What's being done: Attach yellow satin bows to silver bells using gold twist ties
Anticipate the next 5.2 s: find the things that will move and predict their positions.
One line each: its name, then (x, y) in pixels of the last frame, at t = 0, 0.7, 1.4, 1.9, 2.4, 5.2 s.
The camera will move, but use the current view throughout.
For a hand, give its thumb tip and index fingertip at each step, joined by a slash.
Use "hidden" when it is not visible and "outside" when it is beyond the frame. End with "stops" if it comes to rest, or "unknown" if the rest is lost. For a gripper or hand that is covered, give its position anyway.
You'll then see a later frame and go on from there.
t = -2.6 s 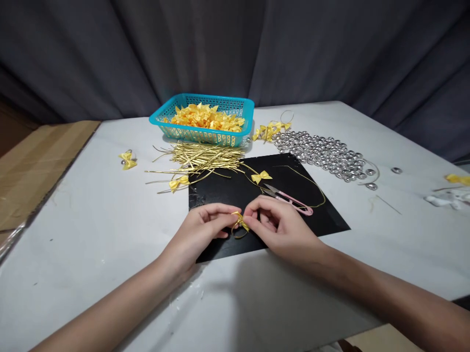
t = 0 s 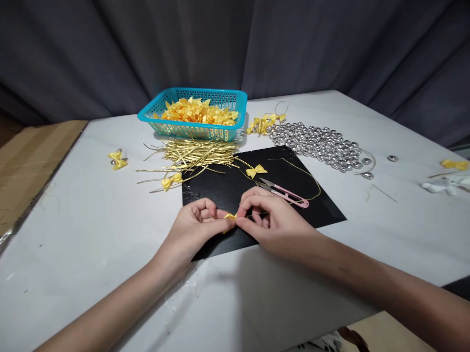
yellow satin bow with silver bell: (231, 217) (236, 220) (238, 215) (236, 215) (233, 212) (200, 195)
left hand: (237, 220)/(213, 219) (242, 219)/(236, 225) (242, 218)/(238, 220) (243, 216)/(238, 220) (232, 210)/(225, 217) (198, 195)/(197, 200)
right hand: (239, 220)/(239, 224) (243, 221)/(242, 224) (245, 217)/(244, 219) (242, 218)/(244, 216) (242, 226)/(245, 226) unknown

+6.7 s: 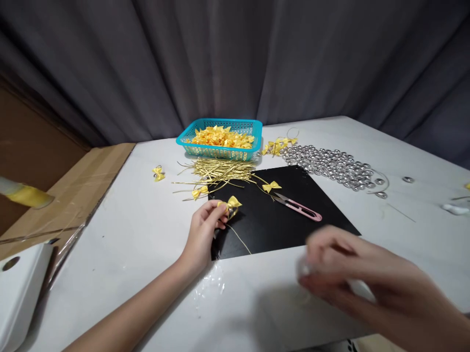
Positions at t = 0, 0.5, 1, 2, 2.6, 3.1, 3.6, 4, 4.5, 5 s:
yellow satin bow with silver bell: (230, 205) (232, 206) (240, 213) (242, 215) (247, 222) (247, 228) stops
sewing needle with gold thread: hidden (245, 226) (245, 223) (263, 210) (253, 223) stops
left hand: (228, 203)/(227, 210) (231, 206)/(231, 214) (235, 211)/(234, 224) (238, 214)/(237, 224) (247, 219)/(245, 229) (249, 226)/(246, 233) (249, 222)/(246, 230) (250, 224)/(247, 232) (255, 228)/(248, 232) (251, 225)/(248, 229)

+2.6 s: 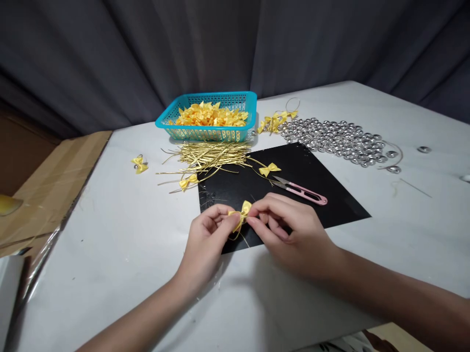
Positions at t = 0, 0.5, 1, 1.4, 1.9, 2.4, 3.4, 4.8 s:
left hand: (240, 212)/(238, 225) (244, 219)/(240, 228) (243, 216)/(240, 225) (245, 218)/(241, 227) (251, 221)/(242, 226) (246, 218)/(243, 223) (252, 222)/(247, 221) (251, 216)/(245, 220)

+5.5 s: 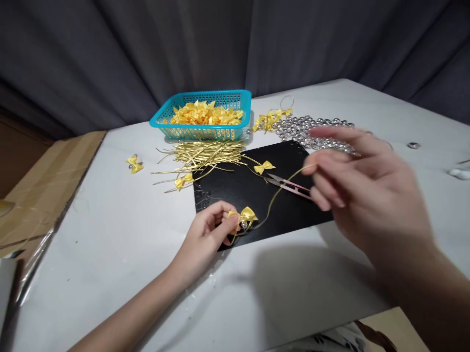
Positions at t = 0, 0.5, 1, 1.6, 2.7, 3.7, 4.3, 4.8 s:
yellow satin bow with silver bell: (244, 218) (241, 215) (241, 216) (245, 220) (244, 223) (248, 226) (244, 227) (247, 233)
sewing needle with gold thread: (307, 165) hidden hidden (263, 227) (253, 231) (268, 208) (250, 224) (253, 231)
left hand: (243, 213)/(241, 222) (240, 212)/(236, 220) (237, 212)/(233, 221) (241, 217)/(235, 232) (238, 216)/(235, 231) (241, 220)/(240, 235) (244, 221)/(241, 235) (250, 229)/(243, 241)

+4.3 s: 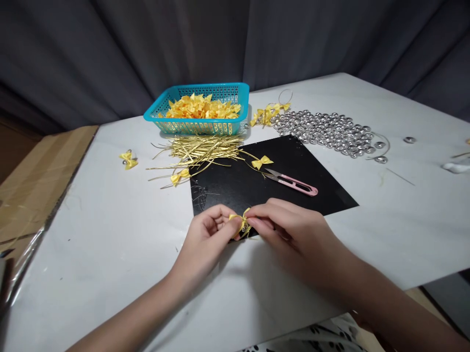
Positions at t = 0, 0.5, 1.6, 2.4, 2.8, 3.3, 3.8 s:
yellow satin bow with silver bell: (242, 222) (245, 228) (247, 230) (248, 224) (249, 234) (249, 236) (247, 230)
sewing needle with gold thread: (248, 219) (251, 226) (253, 223) (256, 223) (255, 233) (254, 232) (253, 229)
left hand: (242, 216)/(239, 230) (248, 224)/(241, 236) (251, 223)/(245, 236) (249, 219)/(243, 231) (253, 229)/(246, 239) (256, 234)/(246, 244) (255, 230)/(249, 236)
right hand: (255, 218)/(246, 226) (258, 226)/(259, 235) (261, 226)/(261, 235) (262, 229)/(266, 238) (269, 236)/(274, 245) (264, 237)/(277, 243) (263, 231)/(267, 241)

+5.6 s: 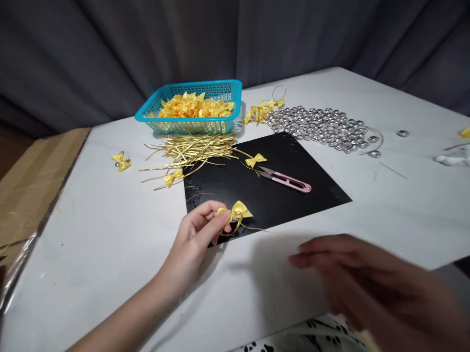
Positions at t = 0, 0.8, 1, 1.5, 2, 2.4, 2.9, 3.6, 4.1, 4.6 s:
yellow satin bow with silver bell: (236, 213) (237, 222) stops
left hand: (230, 210)/(229, 221) (232, 218)/(226, 238) (232, 217)/(225, 236) (232, 217)/(225, 239) (234, 216)/(226, 240) (236, 220)/(228, 241) (235, 220)/(228, 242) (234, 219)/(230, 234) (236, 217)/(229, 242) (239, 219)/(233, 235)

